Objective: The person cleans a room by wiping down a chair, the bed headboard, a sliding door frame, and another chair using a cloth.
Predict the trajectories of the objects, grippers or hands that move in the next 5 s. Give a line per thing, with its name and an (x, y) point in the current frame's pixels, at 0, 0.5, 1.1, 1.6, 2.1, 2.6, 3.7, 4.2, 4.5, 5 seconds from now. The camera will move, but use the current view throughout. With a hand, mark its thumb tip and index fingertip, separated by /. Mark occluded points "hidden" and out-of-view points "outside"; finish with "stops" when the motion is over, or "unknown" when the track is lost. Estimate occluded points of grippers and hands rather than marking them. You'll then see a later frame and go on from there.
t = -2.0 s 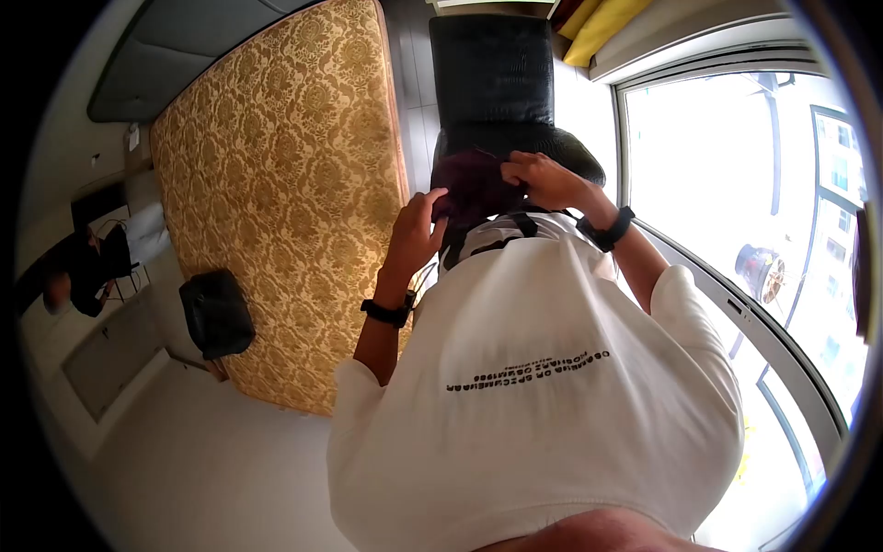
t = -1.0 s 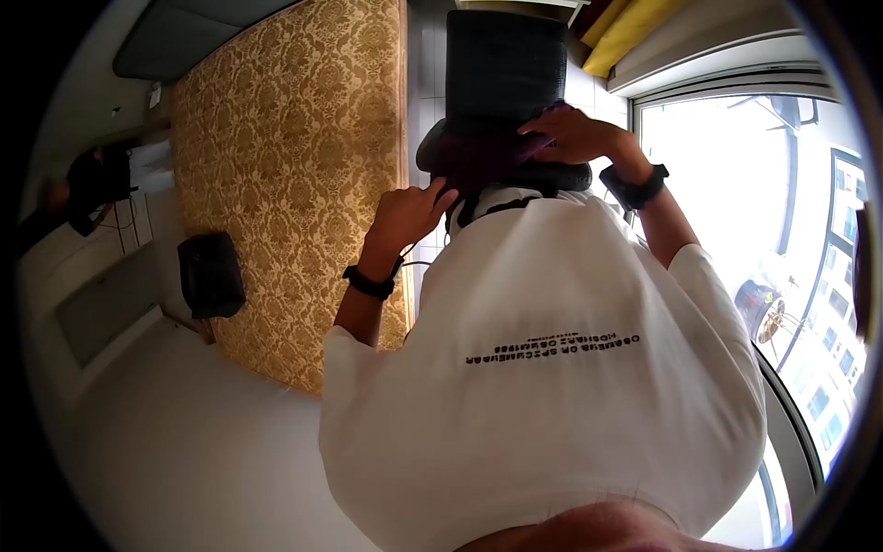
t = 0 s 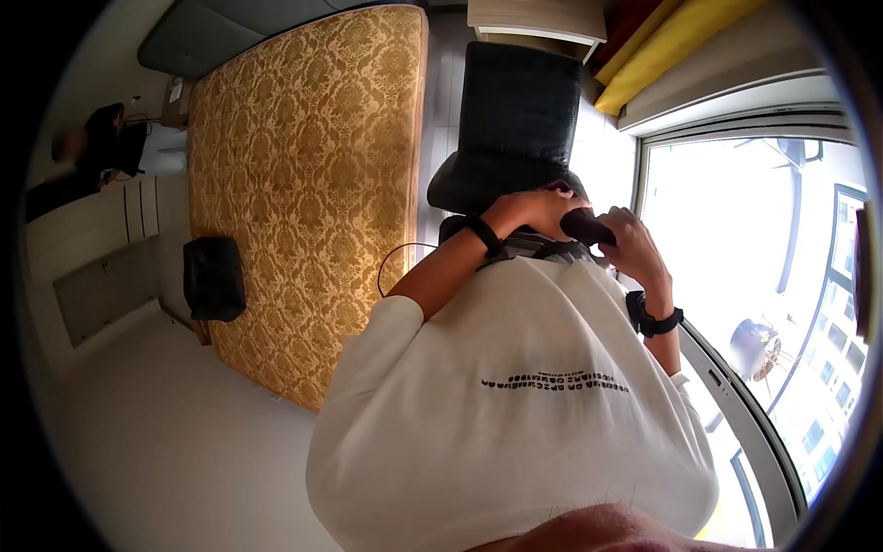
purple cloth: (582, 224) (498, 217) (456, 195) (497, 197) (505, 192) (521, 223) (507, 199) (535, 221) (558, 100) (512, 147)
left hand: (569, 240)/(589, 204) (482, 227)/(505, 189) (427, 189)/(443, 162) (426, 190)/(459, 169) (493, 210)/(524, 186) (501, 228)/(506, 211) (468, 194)/(439, 189) (460, 265)/(437, 245) (456, 275)/(435, 255) (455, 279)/(435, 257)
right hand: (603, 245)/(599, 229) (495, 238)/(492, 212) (498, 224)/(485, 196) (547, 205)/(549, 183) (559, 188)/(548, 182) (558, 223)/(549, 201) (523, 204)/(494, 187) (516, 219)/(513, 213) (547, 107)/(560, 100) (500, 173)/(504, 164)

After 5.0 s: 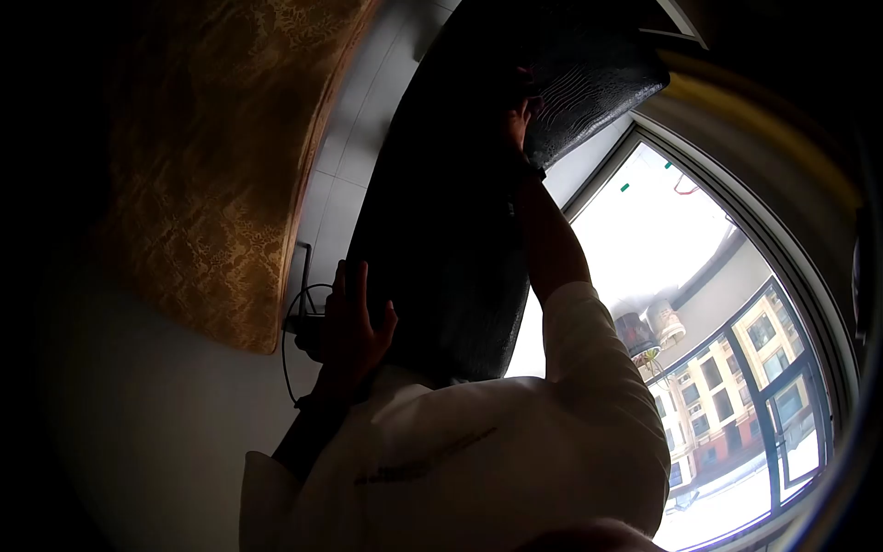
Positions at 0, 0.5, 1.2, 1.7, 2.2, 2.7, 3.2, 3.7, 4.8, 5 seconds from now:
purple cloth: (521, 83) (608, 45) (530, 188) (535, 245) (529, 239) (507, 287) (525, 359) (486, 302) (561, 345) (581, 364)
left hand: (387, 304)/(359, 261) (385, 306)/(359, 266) (394, 303)/(364, 258) (393, 297)/(365, 244) (384, 270)/(360, 214) (444, 217)/(436, 145) (511, 353)/(514, 329) (424, 305)/(490, 279) (521, 350)/(587, 334) (558, 368)/(598, 344)
right hand: (486, 109)/(496, 98) (583, 46)/(589, 35) (512, 200)/(516, 179) (513, 255)/(514, 249) (496, 265)/(494, 260) (453, 317)/(459, 285) (511, 371)/(579, 353) (479, 323)/(549, 289) (574, 357)/(642, 331) (592, 356)/(641, 335)

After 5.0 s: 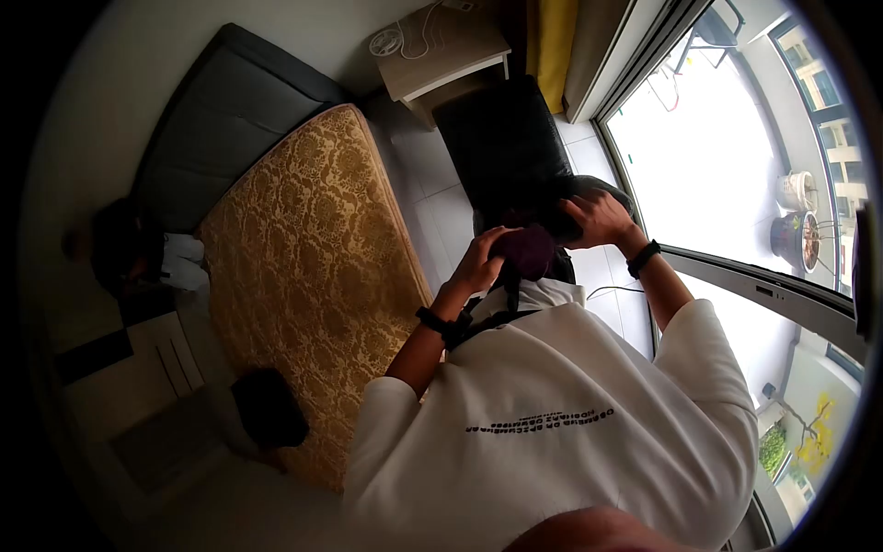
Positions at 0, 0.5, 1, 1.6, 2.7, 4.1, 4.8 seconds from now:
purple cloth: (524, 250) (539, 228) (519, 209) (523, 220) (533, 203) (240, 86) (198, 65)
left hand: (503, 260)/(517, 234) (544, 200)/(554, 190) (514, 198)/(530, 197) (519, 218)/(520, 210) (523, 209)/(527, 204) (247, 98)/(260, 94) (206, 56)/(195, 61)
right hand: (565, 247)/(564, 205) (585, 230)/(587, 194) (582, 231)/(584, 195) (585, 231)/(585, 198) (585, 231)/(585, 197) (232, 69)/(226, 64) (211, 42)/(206, 40)

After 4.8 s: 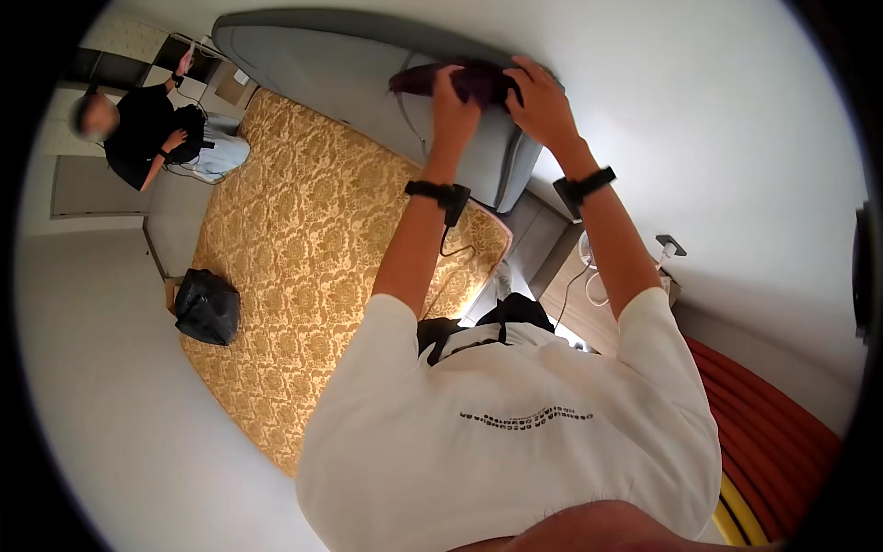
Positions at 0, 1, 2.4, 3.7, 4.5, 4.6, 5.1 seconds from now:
purple cloth: (455, 83) (373, 49) (346, 25) (493, 95) (603, 196) (582, 178) (550, 161)
left hand: (481, 89)/(461, 66) (373, 39)/(353, 37) (360, 38)/(364, 19) (506, 94)/(512, 55) (465, 49)/(458, 46) (464, 53)/(458, 50) (450, 69)/(455, 64)
right hand: (514, 91)/(513, 69) (508, 80)/(512, 70) (509, 70)/(515, 57) (508, 100)/(525, 72) (606, 173)/(599, 152) (568, 149)/(563, 143) (550, 138)/(542, 134)

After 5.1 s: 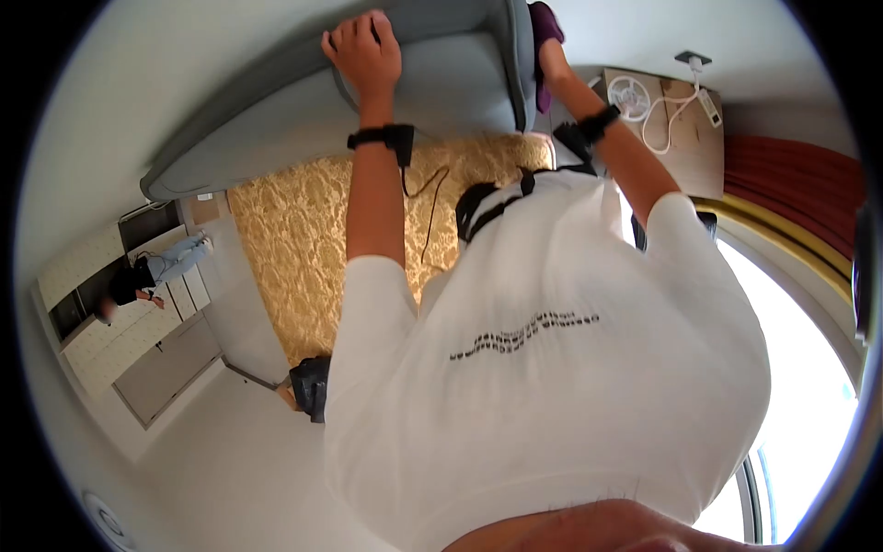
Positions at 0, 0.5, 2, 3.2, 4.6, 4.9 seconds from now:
purple cloth: (545, 41) (552, 55) (357, 32) (292, 61) (297, 72) (256, 96)
gray padded headboard: (352, 103) (358, 96) (284, 133) (268, 132) stops
left hand: (381, 20)/(380, 14) (379, 22)/(382, 19) (266, 94)/(262, 90) (267, 84)/(243, 76) (290, 87)/(272, 70) (241, 97)/(231, 92)
right hand: (528, 20)/(515, 21) (517, 44)/(515, 36) (359, 48)/(362, 46) (290, 82)/(267, 64) (326, 53)/(326, 18) (342, 64)/(365, 28)

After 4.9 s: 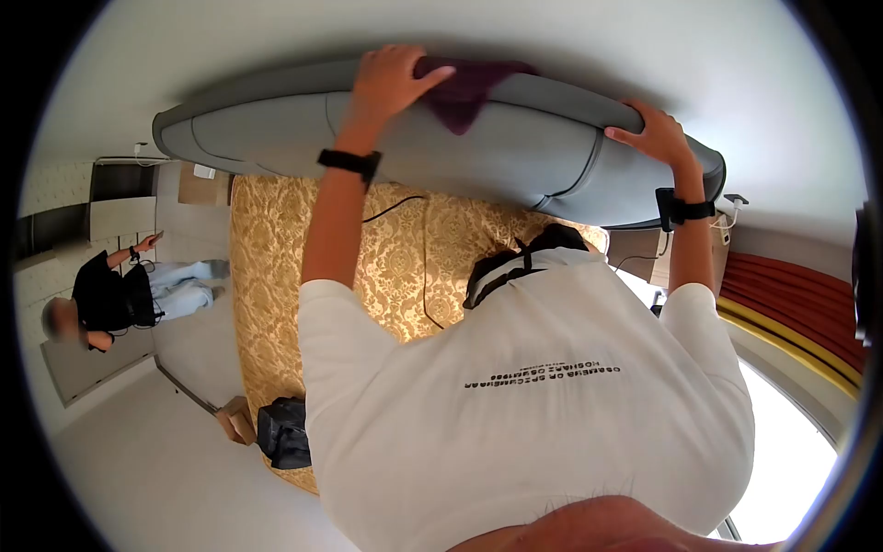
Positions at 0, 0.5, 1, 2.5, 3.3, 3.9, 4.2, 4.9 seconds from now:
purple cloth: (466, 86) (486, 70) hidden hidden hidden hidden hidden hidden
gray padded headboard: (435, 138) (435, 138) (435, 129) (540, 177) (610, 214) (577, 263) (570, 256) (592, 218)
left hand: (449, 73)/(420, 55) (584, 88)/(576, 86) (452, 52)/(438, 65) (437, 93)/(434, 91) (698, 204)/(675, 188) (686, 244)/(679, 218) (680, 249)/(673, 224) (699, 239)/(675, 251)
right hand: (610, 131)/(624, 106) (604, 122)/(626, 102) (604, 120)/(628, 98) (677, 186)/(686, 164) (707, 205)/(691, 195) (629, 183)/(619, 180) (623, 184)/(614, 177) (674, 256)/(682, 181)

